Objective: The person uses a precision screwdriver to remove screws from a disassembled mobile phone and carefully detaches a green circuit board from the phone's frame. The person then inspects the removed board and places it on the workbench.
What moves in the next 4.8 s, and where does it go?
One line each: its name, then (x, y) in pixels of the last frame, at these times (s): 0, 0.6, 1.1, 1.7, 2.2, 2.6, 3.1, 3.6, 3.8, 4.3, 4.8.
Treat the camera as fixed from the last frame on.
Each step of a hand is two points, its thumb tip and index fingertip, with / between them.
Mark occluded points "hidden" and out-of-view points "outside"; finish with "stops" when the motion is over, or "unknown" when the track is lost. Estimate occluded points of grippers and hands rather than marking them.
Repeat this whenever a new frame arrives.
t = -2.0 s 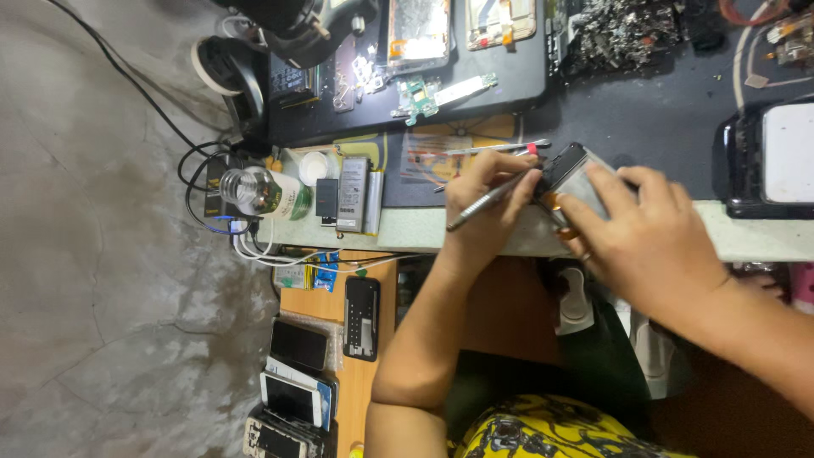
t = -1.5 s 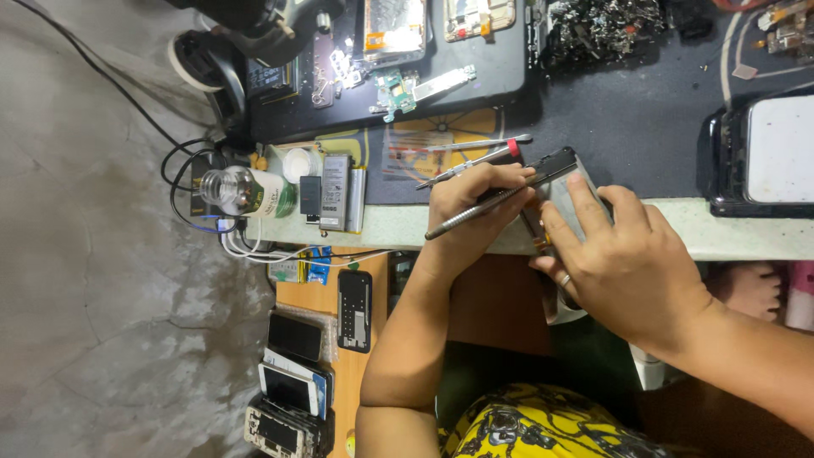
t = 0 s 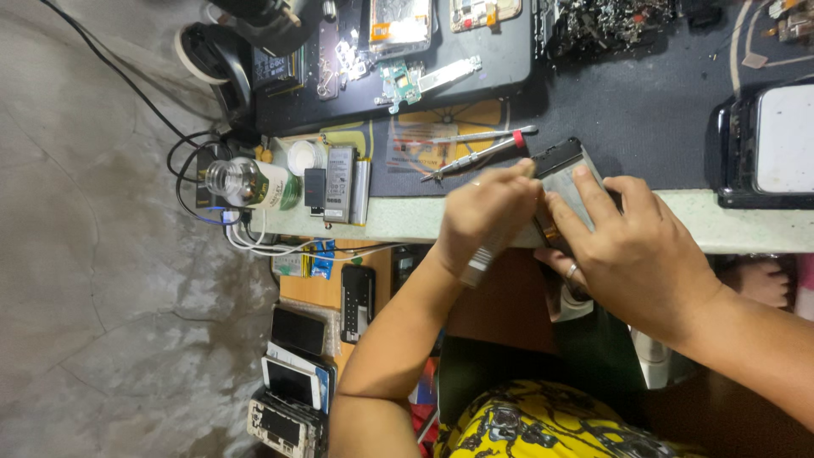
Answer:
silver precision knife tool: (488, 249) (473, 205) (479, 202) (508, 214) (532, 262) (478, 217) (485, 212) (520, 218) (535, 198) (529, 248) (530, 250)
disassembled phone frame: (579, 207) (576, 206) (578, 205) (583, 202) (577, 204) (584, 224) stops
left hand: (530, 190)/(528, 185) (528, 187)/(519, 172) (533, 189)/(524, 174) (545, 191)/(539, 179) (546, 212)/(545, 189) (526, 190)/(517, 180) (533, 188)/(524, 180) (544, 192)/(539, 188) (551, 180)/(544, 175) (541, 199)/(546, 179) (541, 200)/(546, 180)
right hand: (552, 256)/(555, 188) (545, 259)/(555, 191) (546, 258)/(554, 192) (551, 252)/(562, 192) (582, 237)/(563, 185) (579, 232)/(570, 187) (568, 172)/(556, 138) (566, 164)/(557, 140) (566, 167)/(559, 140) (567, 165)/(560, 138) (582, 162)/(557, 141)

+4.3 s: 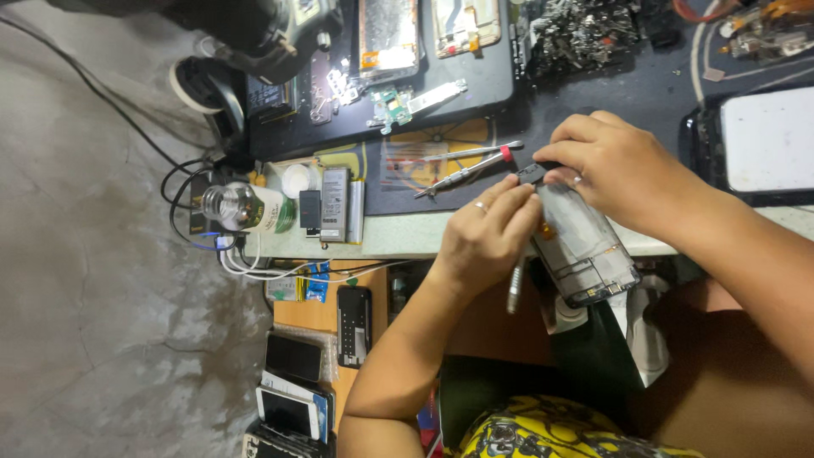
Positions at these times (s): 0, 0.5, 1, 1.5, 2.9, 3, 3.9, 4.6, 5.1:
silver precision knife tool: (520, 261) (521, 263) (426, 216) (490, 233) (523, 236) (524, 239) (535, 234) stops
disassembled phone frame: (577, 234) (575, 236) (566, 238) (566, 240) (566, 233) (565, 235) (594, 206) stops
black plastic speaker cover: (534, 172) (531, 175) (522, 181) (527, 182) (536, 174) (535, 174) (542, 156) stops
left hand: (529, 214)/(533, 195) (529, 215)/(533, 197) (461, 182)/(461, 176) (517, 194)/(505, 175) (521, 189)/(520, 180) (523, 187)/(522, 181) (537, 185)/(529, 176) stops
right hand: (551, 182)/(543, 157) (564, 178)/(540, 160) (565, 175)/(541, 159) (550, 179)/(540, 162) (567, 184)/(552, 159) (569, 187)/(552, 160) (566, 151)/(557, 140) stops

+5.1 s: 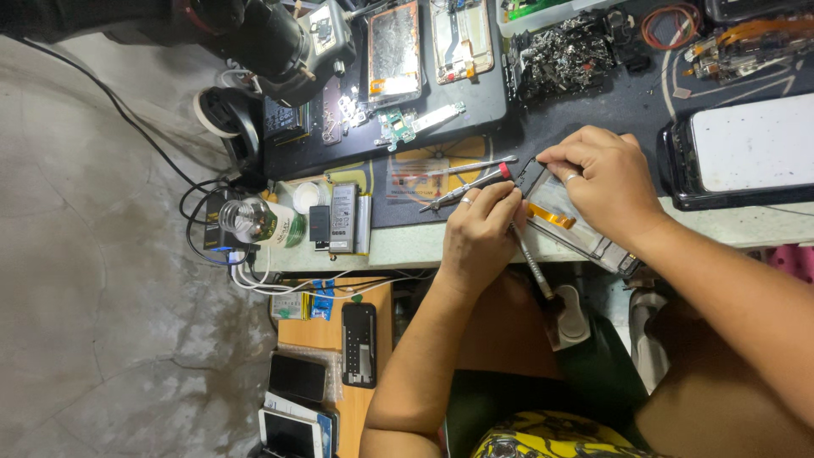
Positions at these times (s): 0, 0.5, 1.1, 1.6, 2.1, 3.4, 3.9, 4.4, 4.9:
silver precision knife tool: (524, 247) (513, 240) (546, 240) (541, 243) (513, 245) (437, 206) (447, 213) (458, 224) (447, 225)
disassembled phone frame: (581, 219) (580, 216) (578, 217) (576, 218) (566, 221) (558, 220) (548, 214) stops
black plastic speaker cover: (530, 176) (531, 173) (527, 172) (529, 173) (524, 179) (491, 175) (502, 188) (520, 181) (637, 70)
left hand: (522, 203)/(518, 191) (519, 206)/(515, 190) (518, 207)/(516, 199) (517, 204)/(515, 192) (512, 204)/(506, 194) (476, 187)/(476, 173) (489, 190)/(489, 178) (502, 199)/(497, 185) (495, 193)/(493, 184)
right hand: (552, 166)/(544, 161) (553, 165)/(543, 160) (552, 163)/(544, 161) (543, 171)/(538, 151) (542, 173)/(535, 164) (546, 172)/(550, 170) (521, 170)/(520, 142) (539, 167)/(528, 164) (655, 31)/(655, 23)

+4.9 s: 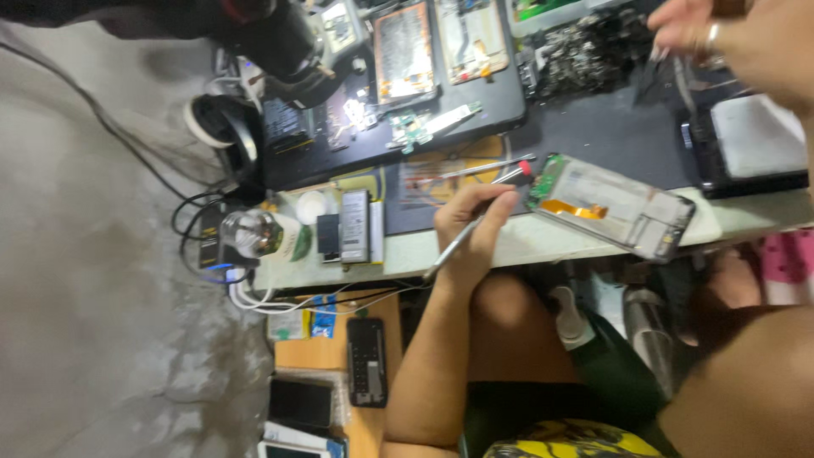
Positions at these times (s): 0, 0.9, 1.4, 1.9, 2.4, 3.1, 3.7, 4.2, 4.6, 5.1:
silver precision knife tool: (464, 233) (466, 234) (448, 223) (452, 221) (448, 219) (483, 253) (488, 270) (476, 253) (480, 253) (438, 249)
orange flex cable: (575, 209) (575, 209) (571, 219) (585, 199) (589, 193) (561, 222) (573, 219) (541, 210) hidden hidden
left hand: (516, 198)/(513, 189) (508, 192)/(507, 186) (495, 199)/(490, 178) (499, 201)/(496, 187) (499, 201)/(497, 189) (527, 206)/(523, 207) (539, 216)/(529, 217) (523, 206)/(516, 213) (528, 206)/(522, 206) (482, 212)/(491, 219)
right hand: (670, 35)/(668, 28) (637, 199)/(607, 174) (605, 222)/(590, 203) (599, 198)/(605, 183) (610, 190)/(615, 176) (602, 235)/(575, 225) (556, 226)/(580, 206) (544, 214)/(543, 221) (548, 208)/(536, 198) (613, 160)/(611, 166)

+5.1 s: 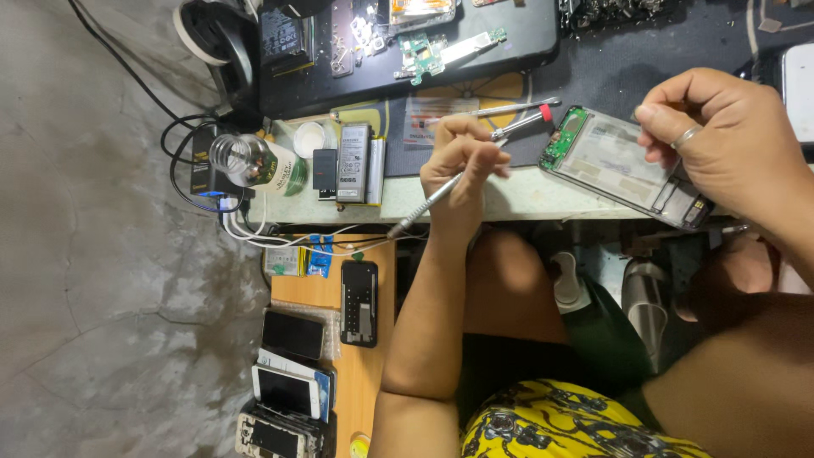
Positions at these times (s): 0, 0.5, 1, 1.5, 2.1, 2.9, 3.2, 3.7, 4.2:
silver precision knife tool: (441, 192) (471, 178) (601, 240) (673, 219) (540, 187) (456, 167) (470, 165) (481, 144) (492, 135)
left hand: (492, 155)/(501, 164) (520, 158)/(516, 142) (620, 239)/(642, 228) (674, 239)/(693, 224) (588, 154)/(584, 153) (497, 153)/(498, 119) (512, 166)/(507, 153) (521, 164)/(507, 140) (525, 158)/(512, 135)
right hand: (646, 109)/(642, 116) (638, 115)/(631, 118) (651, 108)/(656, 92) (662, 112)/(665, 94) (646, 131)/(617, 132) (590, 141)/(581, 133) (600, 134)/(593, 134) (599, 138)/(594, 137) (600, 142)/(592, 141)

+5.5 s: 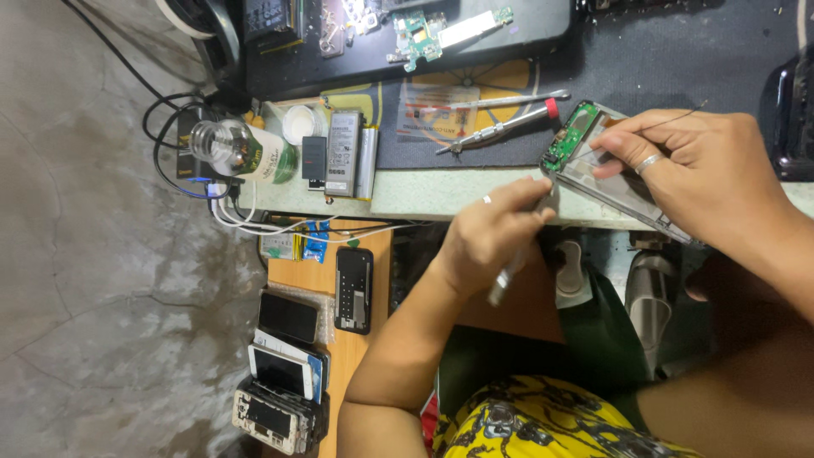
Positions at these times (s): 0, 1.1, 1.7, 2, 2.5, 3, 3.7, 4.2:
silver precision knife tool: (523, 247) (531, 250) (536, 253) (550, 257) (548, 255) (547, 248) (523, 208) (535, 214)
left hand: (537, 222)/(532, 217) (550, 215)/(561, 200) (555, 213)/(561, 193) (565, 214)/(563, 201) (567, 202)/(568, 188) (565, 197)/(572, 177) (557, 179)/(542, 155) (546, 149)/(541, 141)

